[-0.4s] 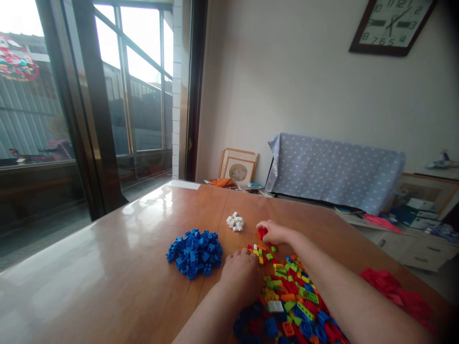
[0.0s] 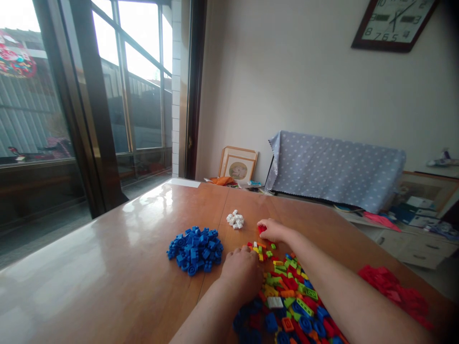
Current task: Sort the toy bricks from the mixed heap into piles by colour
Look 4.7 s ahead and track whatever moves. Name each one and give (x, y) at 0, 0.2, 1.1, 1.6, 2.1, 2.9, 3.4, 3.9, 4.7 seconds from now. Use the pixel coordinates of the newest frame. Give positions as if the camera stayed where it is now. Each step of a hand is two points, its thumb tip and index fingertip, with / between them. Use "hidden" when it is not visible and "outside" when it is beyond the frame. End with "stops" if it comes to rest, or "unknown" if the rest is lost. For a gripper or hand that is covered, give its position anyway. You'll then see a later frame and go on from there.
red toy brick: (263, 228) (263, 228) (271, 232) stops
left hand: (261, 268)/(257, 266) (261, 268)/(257, 266) (267, 263)/(267, 267) (262, 247)/(264, 246) (279, 261)/(274, 252) (309, 313)/(310, 289) (291, 281)/(293, 281) (283, 271)/(286, 263) (268, 255)/(269, 250)
right hand: (264, 238)/(259, 230) (264, 236)/(259, 226) (357, 257)/(351, 264) (340, 262)/(353, 281) (334, 270)/(349, 289) (334, 295)/(328, 286) (344, 286)/(346, 289) (344, 270)/(340, 278) (342, 270)/(342, 281)

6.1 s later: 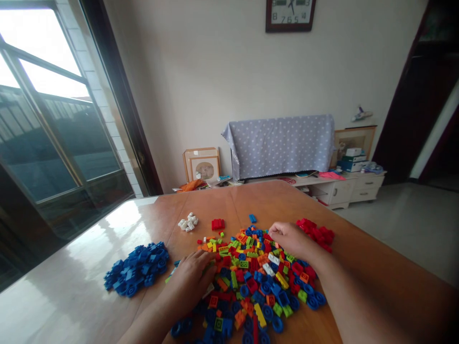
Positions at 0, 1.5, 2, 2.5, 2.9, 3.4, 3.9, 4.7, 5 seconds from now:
small blue toy brick: hidden (261, 239) (252, 248) (232, 265) (201, 252) (134, 251) hidden hidden hidden
left hand: (217, 265)/(222, 259) (222, 271)/(228, 270) (223, 272)/(232, 267) (236, 287)/(238, 266) (206, 256)/(209, 247) (134, 245)/(136, 244) unknown
right hand: (271, 235)/(271, 240) (262, 245)/(263, 242) (251, 253)/(250, 247) (230, 277)/(232, 269) (234, 265)/(232, 247) (243, 250)/(243, 251) (251, 241)/(250, 242) (269, 232)/(264, 225) (257, 243)/(253, 233)

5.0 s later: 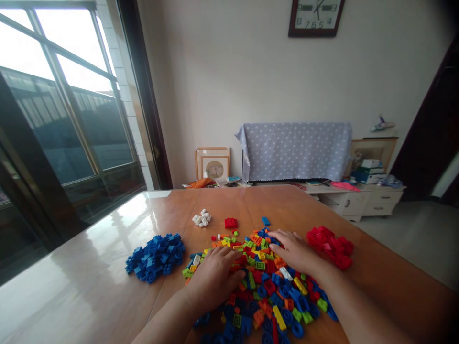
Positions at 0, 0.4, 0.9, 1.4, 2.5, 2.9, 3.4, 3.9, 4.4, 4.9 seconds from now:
small blue toy brick: (273, 241) (273, 242) (255, 258) (227, 249) hidden hidden hidden hidden hidden hidden
left hand: (244, 273)/(247, 259) (243, 271)/(247, 260) (250, 276)/(251, 256) (228, 256)/(235, 245) (149, 224)/(150, 223) (234, 257)/(233, 239) (244, 279)/(249, 268) (243, 268)/(249, 266) (304, 300)/(305, 281) (282, 277)/(287, 267)
right hand: (273, 245)/(268, 235) (277, 247)/(270, 241) (259, 261)/(260, 259) (255, 261)/(251, 253) (269, 242)/(266, 244) (258, 276)/(252, 257) (278, 249)/(274, 251) (286, 228)/(285, 235) (327, 206)/(321, 219) (331, 206)/(327, 218)

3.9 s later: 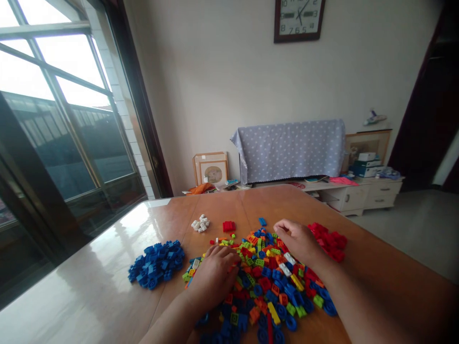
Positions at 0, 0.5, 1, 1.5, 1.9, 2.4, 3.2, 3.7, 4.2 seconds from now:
left hand: (238, 269)/(244, 267) (293, 295)/(294, 277) (275, 275)/(279, 265) (266, 258)/(270, 251) (300, 262)/(305, 259) (324, 268)/(324, 264) (313, 242)/(309, 243) (259, 216)/(255, 215) (264, 220)/(261, 219)
right hand: (278, 228)/(278, 234) (314, 204)/(310, 217) (317, 203)/(315, 216) (323, 202)/(320, 214) (320, 203)/(320, 215) (318, 203)/(318, 215) (329, 202)/(327, 213) (324, 202)/(322, 213) (323, 202)/(320, 212)

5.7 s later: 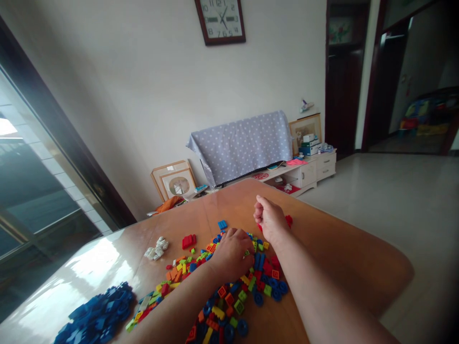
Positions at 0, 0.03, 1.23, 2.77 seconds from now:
left hand: (251, 259)/(254, 256) (253, 261)/(255, 257) (261, 256)/(261, 254) (248, 244)/(251, 240)

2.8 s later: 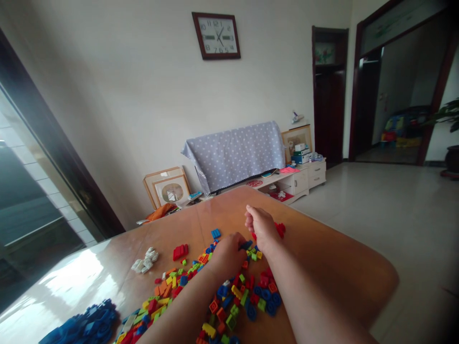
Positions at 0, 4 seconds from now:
long blue toy brick: (245, 246) (214, 240)
left hand: (242, 254)/(245, 250) (147, 282)/(147, 279)
right hand: (248, 206)/(248, 215) (216, 241)/(220, 241)

